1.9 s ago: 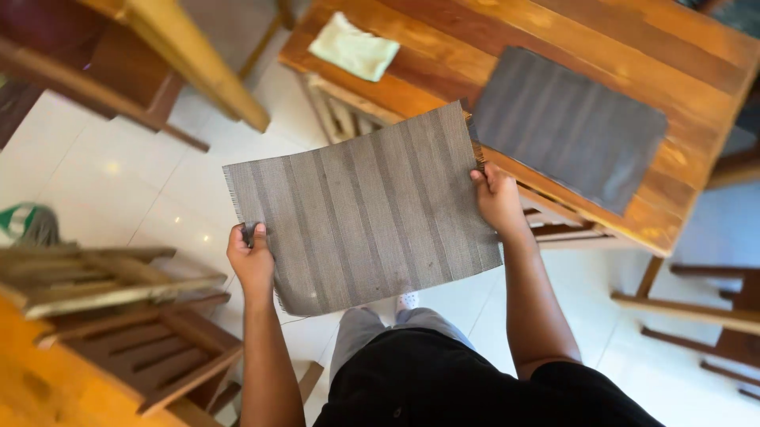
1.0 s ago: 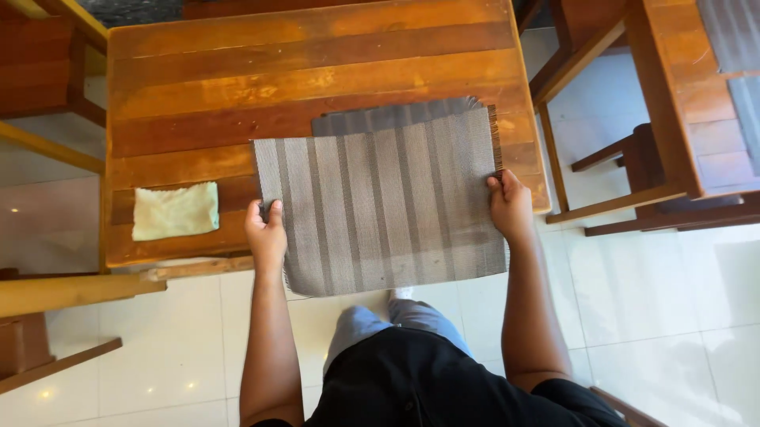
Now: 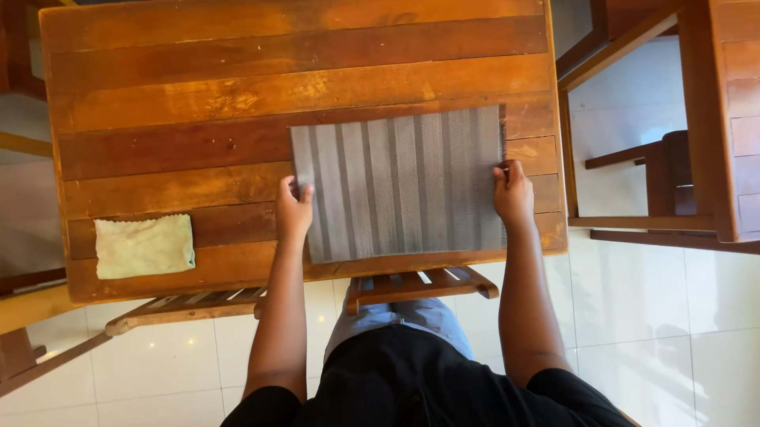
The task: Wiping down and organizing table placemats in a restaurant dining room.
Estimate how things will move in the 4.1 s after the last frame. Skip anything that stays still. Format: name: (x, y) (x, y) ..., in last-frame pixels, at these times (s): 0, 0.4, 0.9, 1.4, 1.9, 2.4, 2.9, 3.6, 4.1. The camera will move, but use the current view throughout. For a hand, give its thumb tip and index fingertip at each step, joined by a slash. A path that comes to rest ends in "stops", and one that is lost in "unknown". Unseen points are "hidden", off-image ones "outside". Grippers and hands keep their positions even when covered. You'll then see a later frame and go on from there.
gray striped placemat: (401, 185) (399, 193) (397, 197) (398, 189) (403, 189) (400, 194) (346, 189) (224, 236) (154, 230)
stack of dark gray placemats: (404, 189) (404, 189) (404, 189) (404, 189) (403, 185) (402, 188) (342, 188) (212, 242) (137, 234)
left hand: (310, 185)/(296, 178) (326, 205)/(306, 185) (314, 223)/(297, 202) (332, 197)/(303, 182) (337, 197)/(308, 189) (335, 195)/(324, 187) (262, 193)/(253, 185) (130, 219)/(125, 209) (67, 181)/(65, 167)
right hand: (497, 167)/(503, 167) (453, 186)/(460, 178) (425, 194)/(439, 172) (472, 190)/(505, 162) (472, 190)/(506, 180) (470, 192)/(488, 184) (438, 173)/(451, 167) (338, 222)/(350, 218) (267, 255)/(278, 255)

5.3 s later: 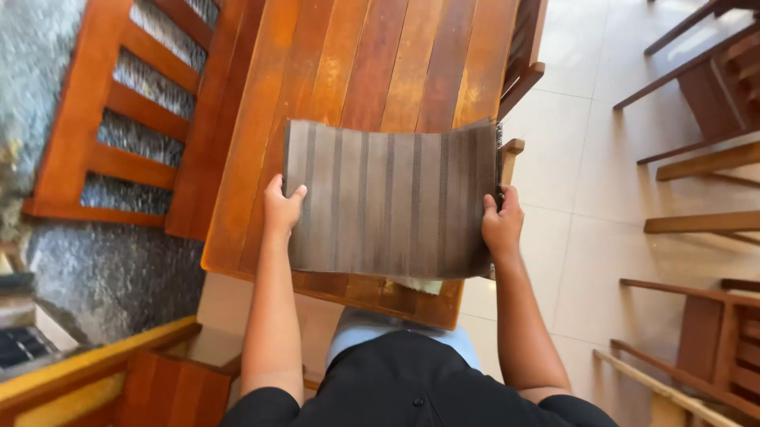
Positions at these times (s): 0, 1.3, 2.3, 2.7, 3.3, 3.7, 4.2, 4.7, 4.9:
gray striped placemat: (389, 202) (304, 211) stops
stack of dark gray placemats: (391, 202) (305, 209) stops
pale green cloth: (418, 285) (439, 242) (280, 222) (266, 216) (296, 223) (279, 218) (378, 242) (283, 208) (322, 214)
left hand: (303, 187)/(296, 178) (248, 202)/(237, 179) (229, 219)/(235, 193) (236, 214)/(236, 192) (261, 212)/(261, 195) (250, 207)/(253, 186) (261, 208)/(260, 186) (258, 195)/(260, 177) (262, 195)/(255, 171)
right hand: (489, 195)/(496, 189) (408, 247)/(434, 240) (268, 230)/(289, 200) (245, 228)/(255, 203) (270, 221)/(272, 208) (250, 215)/(253, 196) (364, 236)/(373, 222) (254, 204)/(257, 183) (308, 213)/(312, 188)

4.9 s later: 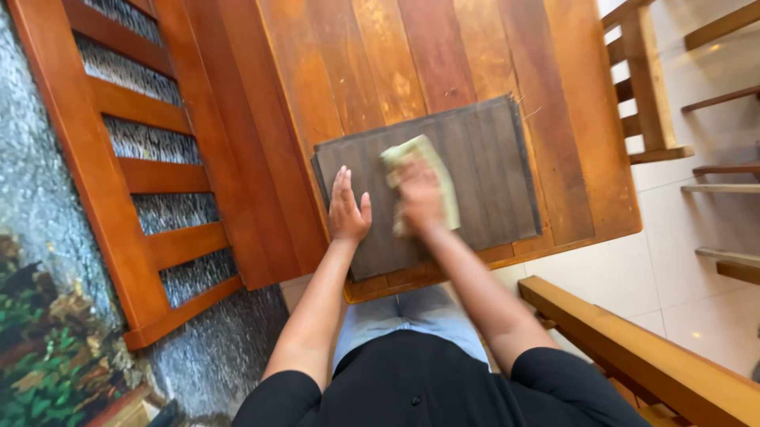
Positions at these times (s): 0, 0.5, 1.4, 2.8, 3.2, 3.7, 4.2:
pale green cloth: (422, 184) (427, 179) (479, 147) (386, 219) (494, 191) (386, 194) (497, 163)
left hand: (366, 194)/(347, 171) (347, 182)/(345, 164) (362, 178)/(340, 159) (362, 209)/(354, 186) (373, 209)/(353, 184) (356, 194)/(347, 176) (360, 192)/(346, 174)
right hand: (412, 190)/(406, 160) (433, 175)/(427, 155) (469, 142)/(468, 120) (369, 230)/(362, 206) (489, 195)/(490, 169) (373, 206)/(363, 182) (495, 160)/(491, 138)

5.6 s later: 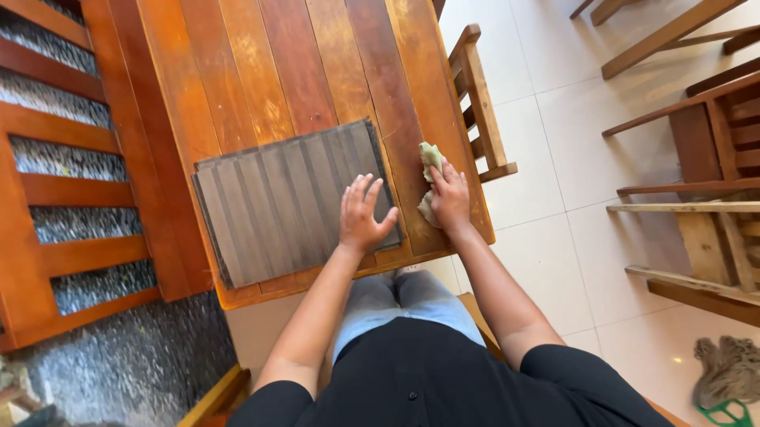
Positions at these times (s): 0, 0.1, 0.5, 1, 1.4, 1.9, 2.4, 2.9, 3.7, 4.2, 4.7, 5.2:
gray striped placemat: (297, 202) (297, 202) (297, 202) (297, 202) (300, 200) (303, 206) (303, 202) (359, 182) (439, 139) (482, 89) (493, 21) outside
pale green cloth: (432, 180) (431, 181) (434, 205) stops
left hand: (395, 210)/(379, 180) (387, 210)/(373, 184) (290, 218)/(277, 201) (227, 232)/(219, 221) (238, 223)/(204, 214) (225, 226)/(221, 221) (212, 223)/(209, 219) (268, 222)/(266, 222) (353, 203)/(346, 206) (403, 166)/(393, 170) (431, 109)/(424, 118) (388, 12)/(382, 25)
right hand: (433, 185)/(431, 167) (427, 184)/(427, 168) (379, 185)/(373, 164) (356, 202)/(366, 185) (369, 203)/(396, 181) (402, 196)/(403, 188) (403, 175)/(405, 176) (462, 137)/(463, 133) (539, 64)/(534, 66) (573, 3)/(565, 8) outside outside

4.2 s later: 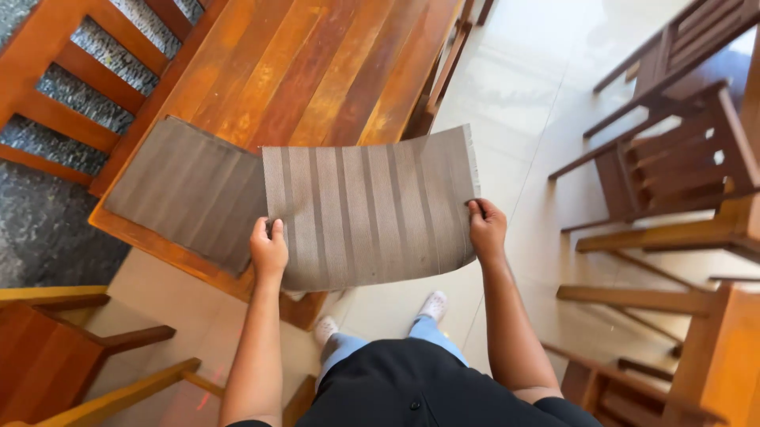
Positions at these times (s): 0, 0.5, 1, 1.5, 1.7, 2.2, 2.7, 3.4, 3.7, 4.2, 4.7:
gray striped placemat: (373, 212) (417, 175) (435, 97) (441, 30) (431, 12) outside outside outside outside (346, 14) (348, 17)
left hand: (278, 220)/(272, 219) (330, 198)/(323, 201) (350, 119)/(346, 124) (372, 74)/(369, 82) (369, 63)/(367, 72) (386, 34)/(382, 43) (417, 23)/(415, 33) (419, 11)/(420, 21) (414, 26)/(418, 33) (403, 36)/(406, 40) (404, 42)/(409, 47)
right hand: (471, 203)/(468, 203) (510, 149)/(507, 152) (529, 68)/(524, 72) outside outside outside outside outside outside outside outside

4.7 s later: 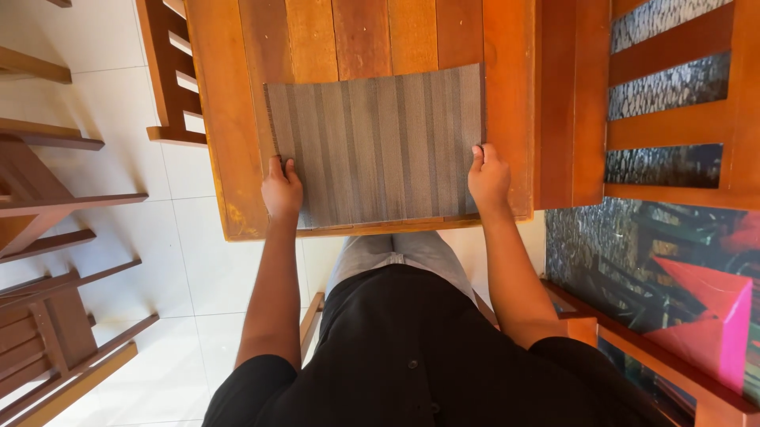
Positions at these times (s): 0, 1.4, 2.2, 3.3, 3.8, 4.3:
gray striped placemat: (379, 148) (375, 166) stops
left hand: (290, 161)/(283, 162) (305, 176)/(270, 152) (316, 225)/(263, 148) (43, 168)/(19, 68) outside outside
right hand: (476, 146)/(479, 149) (482, 157)/(495, 151) (392, 175)/(409, 126) (152, 158)/(175, 122) (101, 118)/(125, 90) outside

